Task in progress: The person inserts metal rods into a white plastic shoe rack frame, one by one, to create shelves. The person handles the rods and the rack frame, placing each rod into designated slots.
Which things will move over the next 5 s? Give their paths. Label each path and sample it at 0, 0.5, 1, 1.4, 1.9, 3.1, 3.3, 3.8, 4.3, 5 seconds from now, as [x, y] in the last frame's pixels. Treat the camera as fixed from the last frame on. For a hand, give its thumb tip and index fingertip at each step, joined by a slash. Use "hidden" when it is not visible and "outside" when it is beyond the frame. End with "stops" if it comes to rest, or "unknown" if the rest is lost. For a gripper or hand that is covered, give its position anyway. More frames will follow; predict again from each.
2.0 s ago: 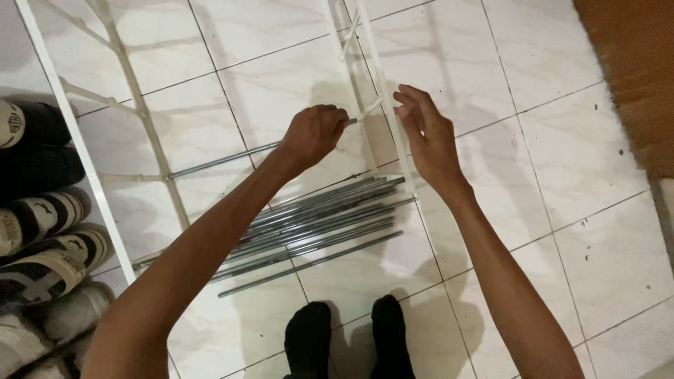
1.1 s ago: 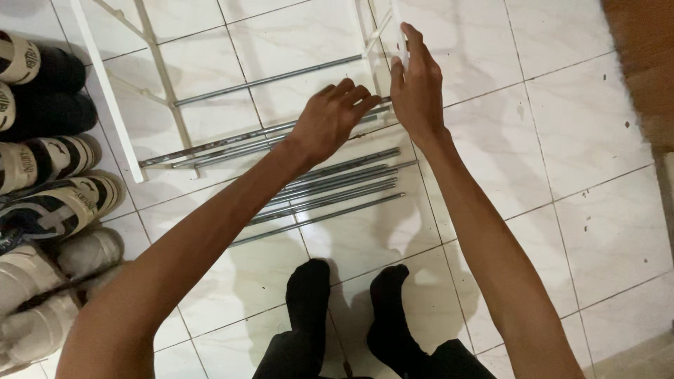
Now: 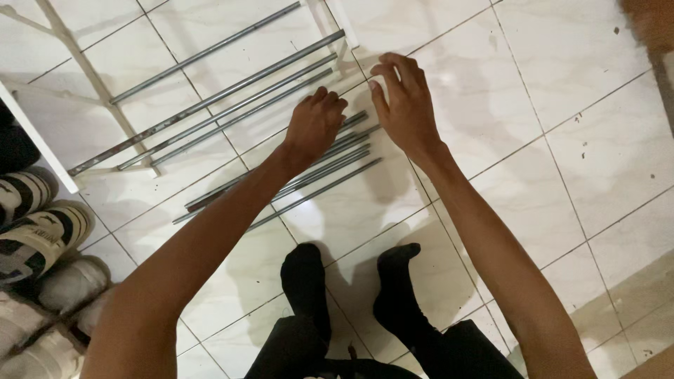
grey metal rod: hidden [275, 159] [275, 160] [265, 161] [233, 106] [217, 64] [207, 52] [226, 40] [216, 51] [213, 46]
left hand: [340, 121]/[340, 111] [328, 128]/[331, 119] [333, 131]/[336, 117] [346, 125]/[350, 112] [316, 95]/[309, 87] [156, 99]/[164, 81] [51, 92]/[43, 77] [55, 121]/[31, 105] [60, 112]/[56, 105] [72, 111]/[59, 101]
right hand: [372, 83]/[374, 73] [358, 118]/[354, 107] [359, 123]/[346, 111] [366, 113]/[363, 110] [376, 79]/[369, 68] [159, 92]/[164, 79] [148, 69]/[157, 63] [155, 72]/[175, 64] [148, 76]/[172, 71] [151, 75]/[172, 69]

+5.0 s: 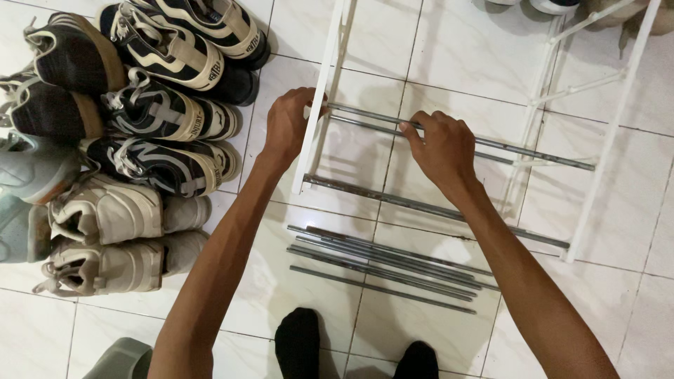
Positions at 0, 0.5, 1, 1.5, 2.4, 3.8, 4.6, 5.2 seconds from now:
grey metal rod: [459, 136] [446, 137] [447, 140] [445, 134] stops
left hand: [326, 110]/[323, 97] [329, 109]/[324, 99] [328, 114]/[326, 104] [326, 113]/[325, 101] [324, 112]/[327, 97] [548, 158]/[564, 146] [552, 159]/[563, 153] [554, 158]/[557, 152]
right hand: [402, 126]/[415, 129] [404, 129]/[409, 134] [398, 138]/[407, 136] [397, 131]/[399, 132] [399, 129]/[417, 134] [594, 163]/[611, 155] [599, 161]/[612, 157] [601, 157]/[607, 156]

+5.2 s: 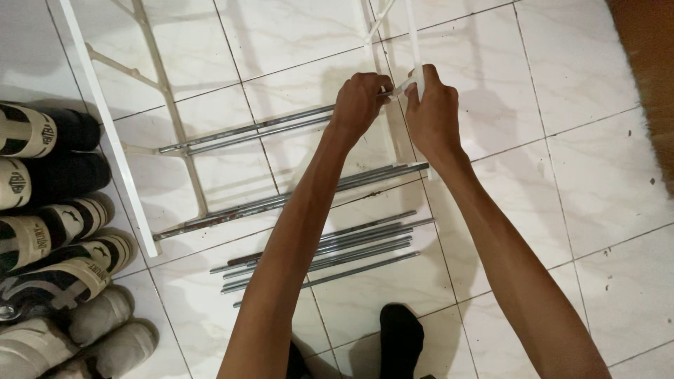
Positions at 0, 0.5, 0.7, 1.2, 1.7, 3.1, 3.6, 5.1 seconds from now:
grey metal rod: [276, 121] [276, 122] [275, 123] [276, 123] [276, 117] [272, 117] [265, 119] [255, 143]
left hand: [388, 98]/[388, 91] [391, 99]/[387, 94] [390, 100]/[387, 94] [392, 97]/[385, 98] [378, 99]/[369, 93] [379, 100]/[363, 99] [375, 99]/[359, 100] [403, 174]/[404, 167]
right hand: [411, 85]/[418, 80] [411, 84]/[410, 78] [411, 91]/[410, 78] [409, 90]/[408, 82] [414, 88]/[412, 77] [400, 96]/[401, 82] [400, 102]/[394, 81] [427, 105]/[402, 105]

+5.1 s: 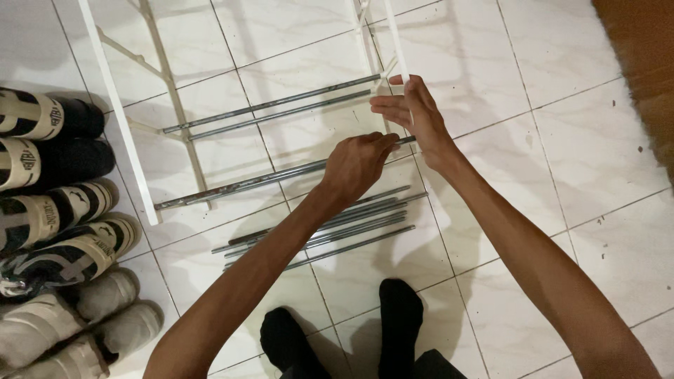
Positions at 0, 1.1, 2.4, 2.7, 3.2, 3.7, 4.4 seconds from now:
grey metal rod with a rusty end: [319, 215] [319, 215] [313, 214] [329, 211] [331, 189] [280, 162] [259, 155]
left hand: [394, 148]/[395, 142] [392, 141]/[390, 135] [341, 202]/[338, 197] [355, 201]/[351, 195] [387, 184]/[382, 176] [304, 159]/[297, 152] [222, 159]/[229, 144]
right hand: [413, 79]/[391, 84] [394, 79]/[392, 61] [394, 186]/[394, 185] [384, 206]/[379, 193] [401, 182]/[406, 176] [350, 154]/[353, 143] [290, 150]/[302, 140]

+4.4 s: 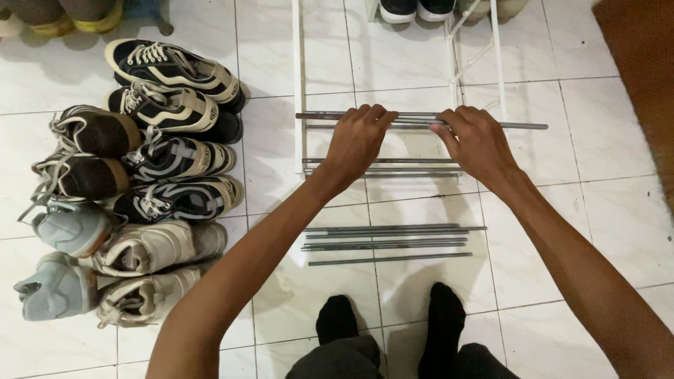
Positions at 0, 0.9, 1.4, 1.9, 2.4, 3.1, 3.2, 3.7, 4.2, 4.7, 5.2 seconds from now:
grey metal rod with a rusty end: [421, 121] [406, 101] [406, 102] [419, 95] [409, 95] [409, 92] [410, 92] [405, 96] [409, 90] [407, 98] [412, 91]
left hand: [381, 126]/[392, 115] [326, 112]/[319, 82] [296, 120]/[280, 89] [309, 116]/[282, 91] [309, 125]/[285, 93] [314, 127]/[284, 87] [313, 127]/[284, 88] [314, 125]/[285, 89] [315, 127]/[284, 89] stops
right hand: [433, 127]/[441, 124] [386, 102]/[384, 94] [378, 104]/[371, 95] [381, 99]/[373, 91] [379, 98]/[373, 91] [368, 101]/[371, 91] [366, 97]/[371, 90] [365, 98]/[368, 103] [354, 97]/[361, 94] [351, 100]/[356, 99] [346, 94]/[361, 108]

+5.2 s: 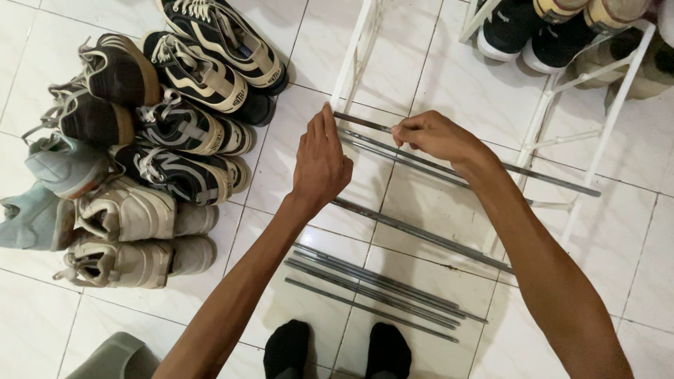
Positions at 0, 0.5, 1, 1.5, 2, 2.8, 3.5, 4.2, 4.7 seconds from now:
grey metal rod with a rusty end: [465, 154] [452, 152] stops
left hand: [341, 158]/[323, 106] [345, 157]/[325, 103] [430, 152]/[452, 118] [566, 183]/[579, 178] [561, 181]/[562, 179] [551, 180]/[547, 173] [565, 183]/[543, 177] [541, 180]/[537, 175] [552, 184]/[539, 176]
right hand: [390, 130]/[401, 150] [394, 125]/[399, 136] [550, 188]/[587, 168] [562, 200]/[591, 176] stops

